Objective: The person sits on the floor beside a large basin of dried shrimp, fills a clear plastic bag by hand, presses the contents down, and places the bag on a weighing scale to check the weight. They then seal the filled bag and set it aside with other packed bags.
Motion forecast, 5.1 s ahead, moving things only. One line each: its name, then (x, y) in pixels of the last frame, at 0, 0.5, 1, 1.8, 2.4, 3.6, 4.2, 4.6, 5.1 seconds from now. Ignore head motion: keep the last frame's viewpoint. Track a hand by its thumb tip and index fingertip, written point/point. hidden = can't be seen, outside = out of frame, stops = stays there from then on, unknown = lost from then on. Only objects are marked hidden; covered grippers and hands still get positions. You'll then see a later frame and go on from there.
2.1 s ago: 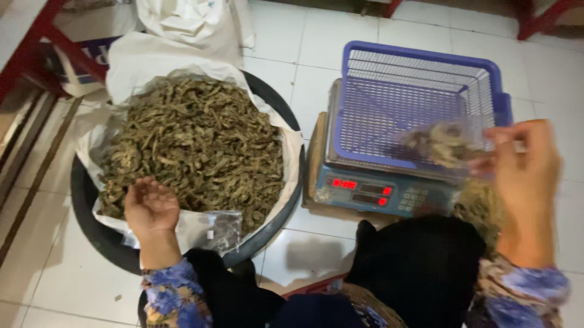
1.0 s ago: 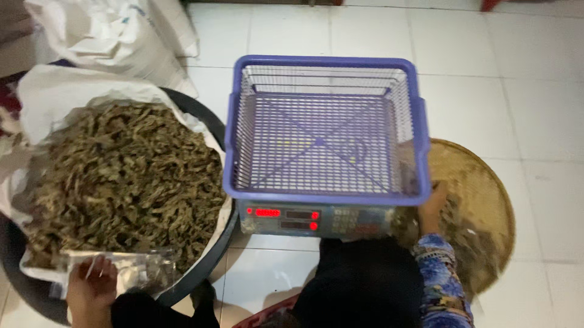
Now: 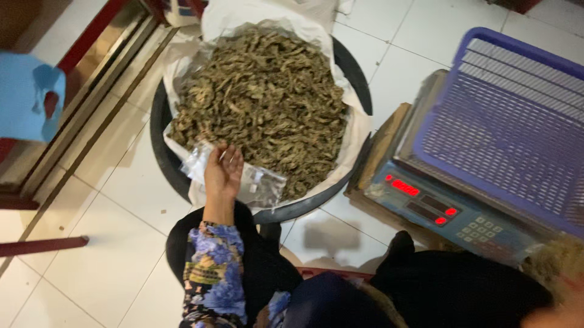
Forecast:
clear plastic bag with small white label: (246, 180) (246, 180) (246, 180) (281, 166) (288, 169) (312, 191) (327, 162) (336, 165) (288, 192)
left hand: (214, 149)/(224, 148) (216, 151)/(224, 149) (212, 149)/(221, 146) (241, 142)/(246, 140) (276, 164)/(263, 168) (319, 190)/(319, 186) (334, 213)/(332, 208) (348, 225)/(338, 222) (274, 166)/(287, 155)
right hand: (535, 253)/(556, 255) (303, 148)/(300, 134) (299, 153)/(298, 144) (332, 149)/(335, 147) (343, 153)/(349, 145) (329, 201)/(325, 191) (343, 184)/(344, 161) (349, 174)/(348, 151) (305, 215)/(297, 191)

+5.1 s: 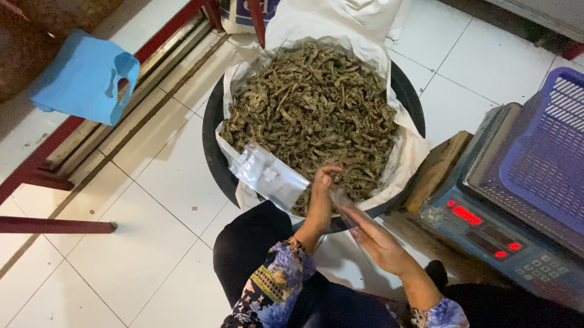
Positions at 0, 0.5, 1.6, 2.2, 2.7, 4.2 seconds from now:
clear plastic bag with small white label: (343, 204) (348, 201) (308, 149) (316, 147) (334, 155) (302, 145)
small dried brown piece: hidden hidden hidden (387, 151) (367, 167) hidden
left hand: (329, 177)/(338, 168) (318, 179)/(328, 165) (252, 120)/(284, 114) (255, 124)/(283, 118) (279, 128)/(303, 126) (240, 127)/(276, 119)
right hand: (356, 230)/(347, 205) (351, 229)/(345, 196) (352, 169)/(350, 158) (411, 168)/(415, 162) (389, 196)/(394, 192) (384, 173)/(383, 168)

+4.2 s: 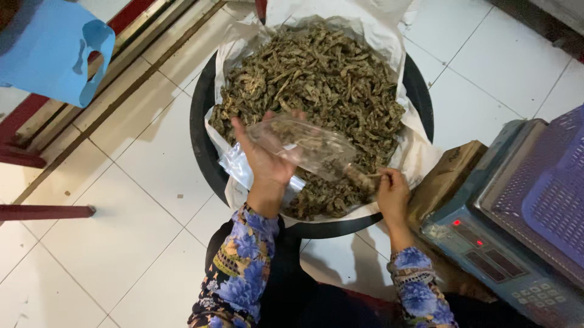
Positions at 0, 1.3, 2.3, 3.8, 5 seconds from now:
clear plastic bag with small white label: (301, 146) (291, 140) (301, 144) (257, 130) (283, 134)
left hand: (233, 122)/(274, 113) (219, 123)/(258, 109) (238, 127)/(269, 106) (183, 131)/(226, 112) (209, 124)/(248, 104)
right hand: (384, 175)/(384, 170) (333, 173)/(332, 162) (338, 163)/(339, 144) (300, 151)/(302, 139) (372, 178)/(375, 170)

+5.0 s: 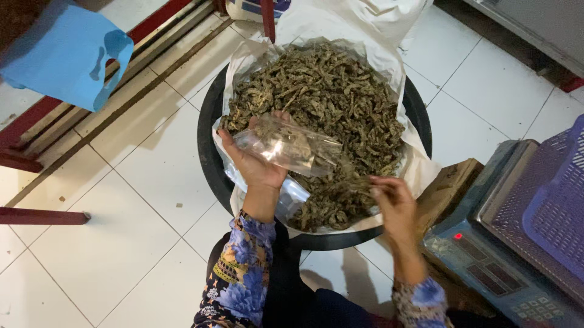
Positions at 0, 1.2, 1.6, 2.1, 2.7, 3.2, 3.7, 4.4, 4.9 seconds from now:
clear plastic bag with small white label: (290, 146) (319, 159) (287, 145) (268, 141) (234, 141) (241, 143) (243, 141) (276, 136) (320, 146)
small dried brown piece: (354, 180) (316, 166) hidden hidden hidden hidden hidden hidden hidden
large clump of dried brown pieces: hidden hidden hidden hidden hidden hidden hidden (348, 177) (395, 187)
left hand: (220, 133)/(258, 116) (269, 135)/(304, 125) (220, 134)/(258, 118) (197, 139)/(242, 113) (165, 148)/(215, 114) (167, 148)/(216, 115) (175, 144)/(221, 114) (212, 131)/(249, 107) (265, 125)/(295, 117)
right hand: (374, 192)/(377, 183) (332, 189)/(327, 174) (363, 155)/(362, 149) (292, 184)/(296, 161) (265, 158)/(266, 129) (294, 155)/(298, 145) (277, 165)/(269, 150) (350, 178)/(350, 170) (409, 219)/(405, 201)

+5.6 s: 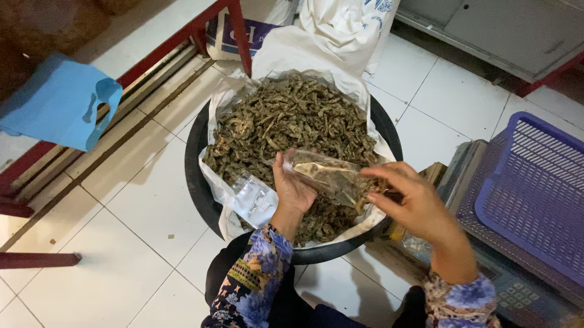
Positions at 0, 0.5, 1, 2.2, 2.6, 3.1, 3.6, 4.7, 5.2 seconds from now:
clear plastic bag with small white label: (324, 177) (319, 173) (311, 166) (321, 168) (342, 159) (375, 182) (355, 195) (352, 197) (323, 181)
large clump of dried brown pieces: (367, 186) (358, 166) (365, 157) (340, 172) hidden hidden hidden hidden hidden
left hand: (277, 154)/(298, 148) (276, 160)/(312, 152) (265, 165)/(304, 151) (277, 160)/(312, 146) (299, 155)/(303, 137) (340, 194)/(340, 164) (328, 188)/(325, 173) (326, 202)/(320, 168) (287, 176)/(298, 162)
right hand: (368, 198)/(364, 174) (370, 174)/(363, 146) (379, 162)/(396, 142) (355, 179)/(358, 168) (388, 199)/(377, 163) (445, 207)/(414, 186) (411, 217)/(395, 197) (386, 198)/(391, 186) (364, 196)/(359, 178)

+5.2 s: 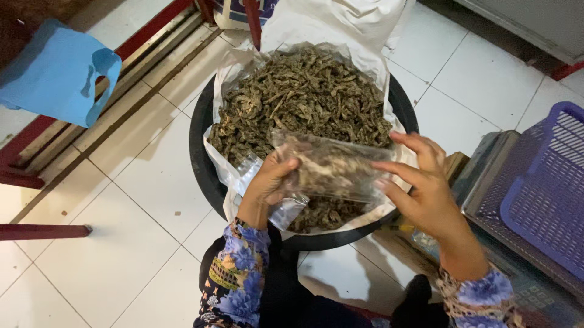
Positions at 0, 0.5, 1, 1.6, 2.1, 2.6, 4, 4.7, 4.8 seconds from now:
clear plastic bag with small white label: (333, 169) (280, 153) (272, 142) (337, 171) (336, 171) (327, 158) (281, 127) (361, 180) (365, 187)
thin dried brown piece: hidden hidden (324, 172) (412, 172) (350, 163) hidden hidden hidden hidden
left hand: (294, 162)/(306, 147) (230, 149)/(244, 132) (213, 146)/(240, 125) (301, 161)/(297, 142) (309, 157)/(310, 151) (294, 149)/(300, 156) (238, 139)/(244, 129) (337, 169)/(334, 153) (340, 172)/(338, 157)
right hand: (376, 188)/(372, 169) (346, 127)/(344, 125) (317, 170)/(322, 162) (422, 174)/(439, 174) (376, 182)/(372, 174) (357, 161)/(350, 142) (331, 155)/(339, 149) (415, 206)/(415, 195) (409, 209)/(406, 197)

